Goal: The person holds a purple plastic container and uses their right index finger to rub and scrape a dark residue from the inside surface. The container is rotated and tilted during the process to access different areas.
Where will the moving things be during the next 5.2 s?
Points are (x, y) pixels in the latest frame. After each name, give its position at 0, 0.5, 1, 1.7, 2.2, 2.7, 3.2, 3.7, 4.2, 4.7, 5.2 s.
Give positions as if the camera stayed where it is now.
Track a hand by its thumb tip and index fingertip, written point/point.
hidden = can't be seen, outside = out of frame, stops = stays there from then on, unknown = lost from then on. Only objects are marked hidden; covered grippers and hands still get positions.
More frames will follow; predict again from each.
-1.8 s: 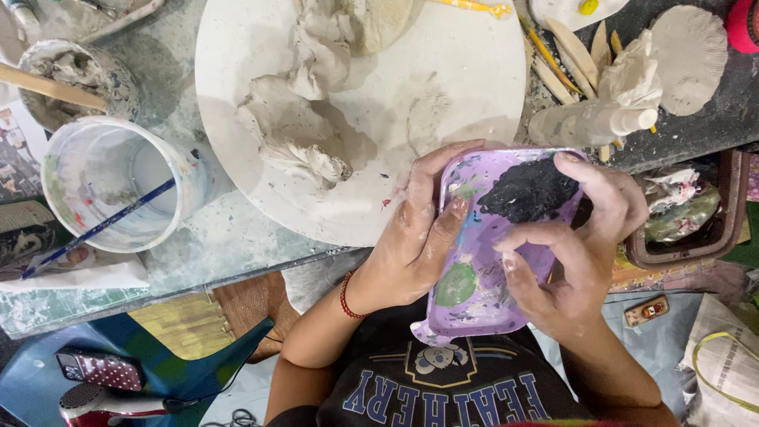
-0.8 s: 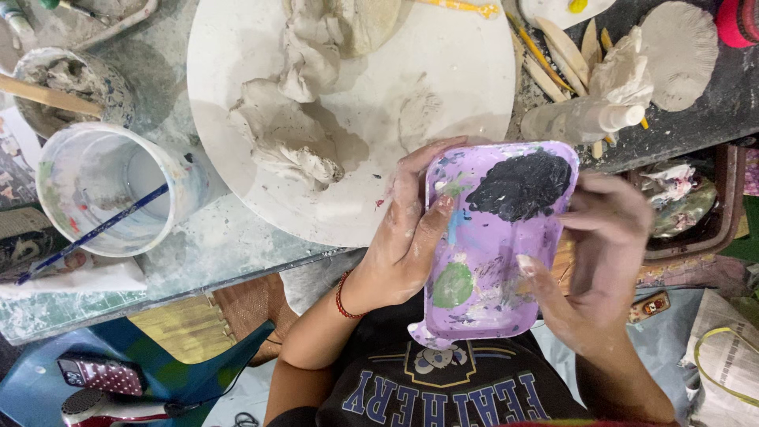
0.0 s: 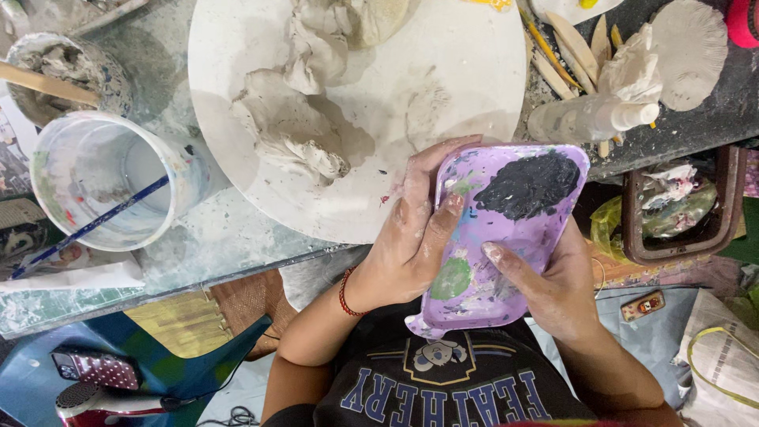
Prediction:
purple plastic tray with dried paint: (497, 235) (497, 234) (497, 233) (499, 231) (499, 227) (503, 234) (498, 236) (498, 233) (523, 225) (522, 226) (479, 244)
left hand: (457, 198)/(458, 149) (456, 200)/(459, 149) (457, 201)/(456, 148) (463, 202)/(457, 146) (461, 205)/(455, 147) (457, 206)/(456, 148) (451, 205)/(450, 150) (453, 206)/(451, 149) (456, 225)/(454, 153) (460, 240)/(461, 178) (425, 200)/(474, 146)
right hand: (492, 250)/(512, 199) (489, 248)/(513, 196) (488, 245)/(510, 195) (487, 237)/(504, 194) (485, 231)/(498, 191) (545, 244)/(600, 181) (526, 263)/(533, 254) (508, 243)/(546, 225) (526, 249)/(542, 208) (517, 252)/(543, 207) (499, 258)/(514, 193)

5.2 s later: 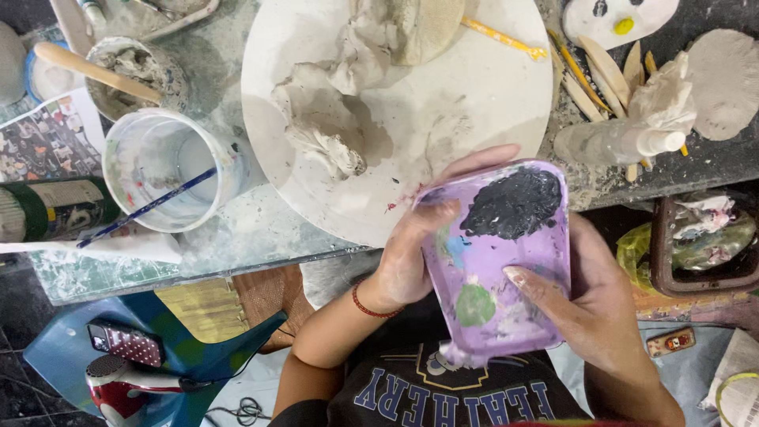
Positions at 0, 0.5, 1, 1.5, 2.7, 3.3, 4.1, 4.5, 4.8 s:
purple plastic tray with dried paint: (497, 257) (472, 219) (465, 219) (463, 213) (466, 209) (460, 208) (462, 208) stops
left hand: (447, 210)/(499, 161) (345, 214)/(374, 122) (364, 235)/(391, 133) (368, 234)/(393, 129) (375, 232)/(401, 126) (374, 233)/(399, 124) (380, 236)/(406, 128) (382, 238)/(406, 128) (383, 239)/(407, 134)
right hand: (516, 273)/(536, 210) (470, 312)/(489, 272) (459, 294)/(458, 255) (465, 274)/(453, 247) (472, 284)/(461, 244) (471, 280)/(454, 242) (477, 271)/(456, 245) (476, 271)/(455, 244) (475, 276)/(462, 246)

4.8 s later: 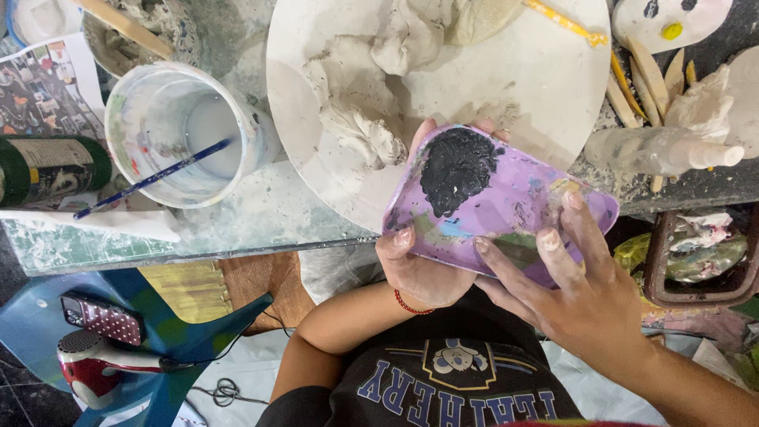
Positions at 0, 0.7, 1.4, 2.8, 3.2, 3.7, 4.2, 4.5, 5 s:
purple plastic tray with dried paint: (496, 209) (497, 209) (513, 216) stops
left hand: (407, 233)/(435, 123) (411, 234)/(441, 124) (433, 213)/(477, 119) (447, 210)/(495, 122) stops
right hand: (484, 275)/(478, 245) (487, 279)/(478, 238) (504, 258)/(500, 231) (509, 252)/(508, 228) (522, 262)/(499, 230) (516, 256)/(511, 227) (501, 249)/(497, 223) (508, 235)/(512, 218) (492, 237)/(508, 215)

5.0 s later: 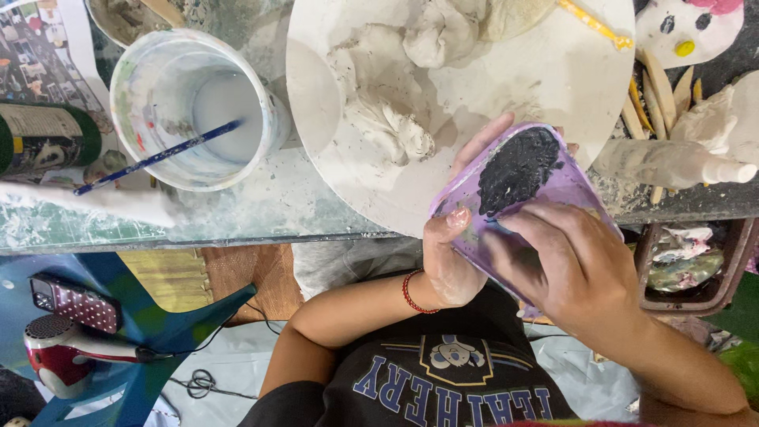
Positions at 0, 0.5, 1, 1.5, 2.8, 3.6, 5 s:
purple plastic tray with dried paint: (523, 217) (524, 215) (518, 216) (523, 216) (525, 229) (563, 273) (570, 297)
left hand: (462, 213)/(505, 128) (464, 210)/(502, 126) (460, 213)/(502, 127) (456, 213)/(504, 117) (445, 207)/(497, 121) (514, 235)/(554, 168) (580, 278)/(612, 224)
right hand: (497, 239)/(515, 218) (503, 228)/(508, 217) (516, 231)/(535, 213) (507, 245)/(513, 227) (566, 236)/(586, 226) (559, 277)/(589, 270) (566, 289)/(578, 262)

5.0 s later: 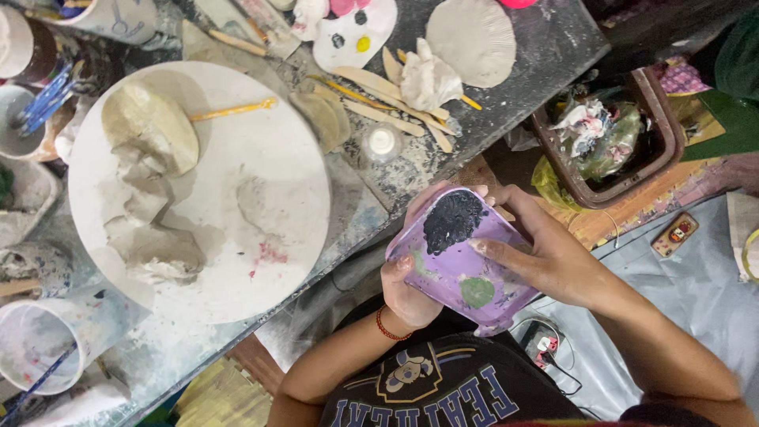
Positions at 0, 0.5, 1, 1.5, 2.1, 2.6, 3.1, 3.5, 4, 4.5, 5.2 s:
purple plastic tray with dried paint: (466, 257) (456, 266) (454, 271) (452, 265) (450, 271) (448, 274) (448, 273) (444, 269) stops
left hand: (409, 256)/(447, 181) (404, 271)/(430, 194) (407, 285)/(427, 203) (396, 275)/(425, 195) (404, 288)/(422, 207) (401, 297)/(418, 210) (404, 295)/(419, 212) (395, 288)/(415, 202) (400, 288)/(415, 204) (392, 287)/(411, 203) (405, 281)/(413, 201)
right hand: (479, 246)/(482, 214) (467, 257)/(460, 222) (461, 262)/(457, 226) (459, 266)/(455, 214) (454, 268)/(450, 218) (454, 271)/(453, 231) (452, 270)/(450, 220) (448, 269)/(443, 214) (443, 269)/(440, 213) (435, 267)/(436, 194) (435, 265)/(437, 210)

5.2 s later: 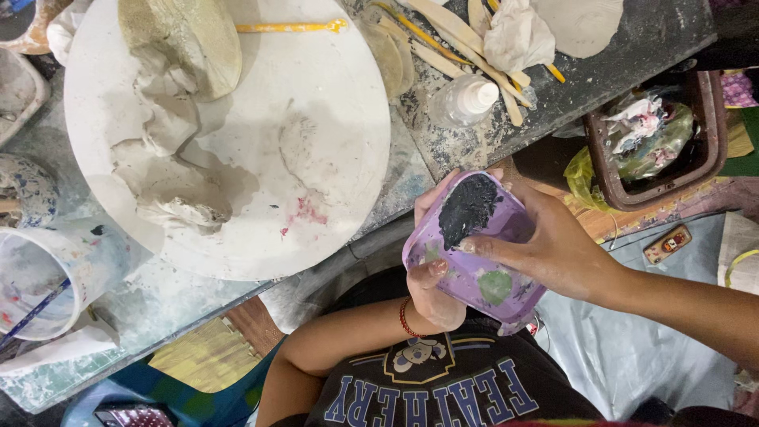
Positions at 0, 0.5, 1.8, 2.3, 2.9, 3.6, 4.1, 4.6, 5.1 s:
purple plastic tray with dried paint: (479, 248) (472, 243) (490, 246) (489, 246) (474, 242) (468, 239) (466, 241) (459, 245) (458, 245)
left hand: (447, 263)/(455, 176) (425, 246)/(454, 160) (432, 238)/(467, 166) (427, 236)/(472, 163) (435, 268)/(451, 185) (429, 274)/(429, 198) (422, 280)/(421, 199) (426, 295)/(416, 213) (424, 291)/(417, 211)
right hand: (468, 248)/(474, 189) (467, 248)/(492, 206) (469, 246)/(466, 221) (478, 231)/(478, 221) (462, 260)/(509, 161) (446, 258)/(476, 171) (445, 262)/(473, 171) (443, 266)/(463, 180) (446, 265)/(464, 179)

